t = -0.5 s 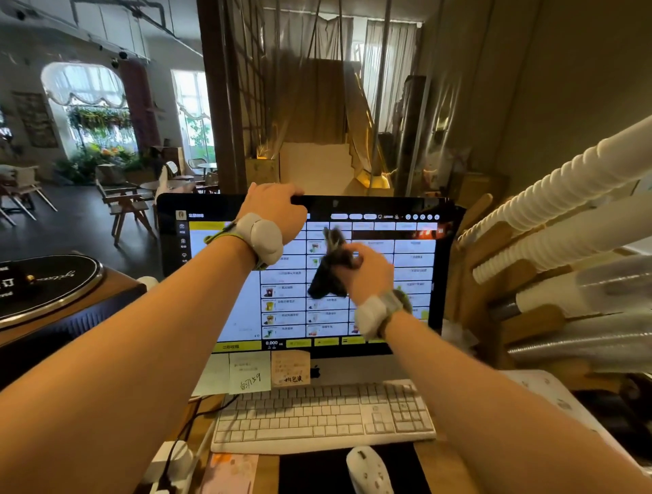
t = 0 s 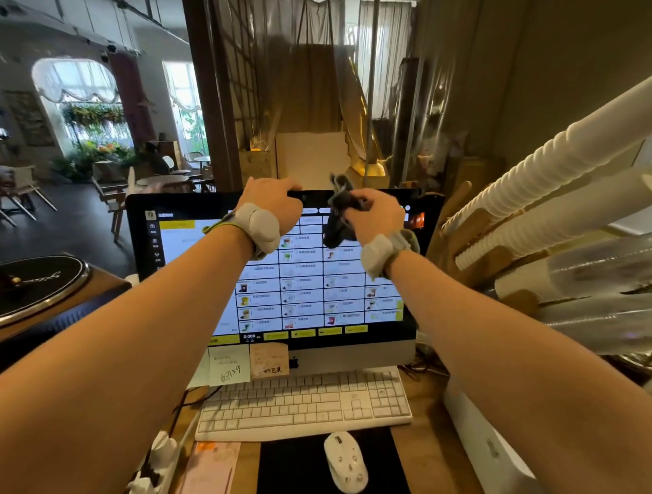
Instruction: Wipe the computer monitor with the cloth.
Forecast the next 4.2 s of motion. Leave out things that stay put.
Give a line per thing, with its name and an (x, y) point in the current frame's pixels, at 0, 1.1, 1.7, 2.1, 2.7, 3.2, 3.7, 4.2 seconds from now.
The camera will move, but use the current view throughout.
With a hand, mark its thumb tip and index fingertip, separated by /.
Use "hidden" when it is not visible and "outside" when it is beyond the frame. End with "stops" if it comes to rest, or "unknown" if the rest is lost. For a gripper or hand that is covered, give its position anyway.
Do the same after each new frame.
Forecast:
dark gray cloth: (339, 212) (358, 296) (379, 315) (415, 213) (405, 339) (421, 377) (422, 366) (426, 367)
left hand: (290, 201)/(302, 190) (331, 184)/(346, 185) (364, 188)/(372, 189) (371, 200)/(380, 186) (390, 280)/(393, 272) (409, 361)/(412, 373) (407, 353)/(401, 360) (422, 341)/(423, 342)
right hand: (349, 210)/(346, 197) (370, 295)/(361, 285) (390, 315)/(384, 310) (424, 209)/(421, 199) (405, 339)/(411, 337) (435, 350)/(420, 357) (434, 355)/(435, 363) (438, 328)/(429, 330)

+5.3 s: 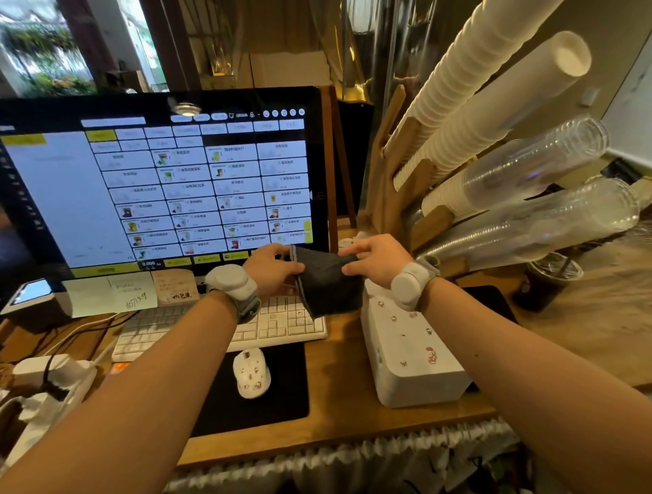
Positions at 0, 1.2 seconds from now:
dark gray cloth: (328, 282) (381, 293)
left hand: (302, 268)/(298, 253) (367, 269)/(358, 255)
right hand: (344, 269)/(338, 251) (391, 283)/(390, 279)

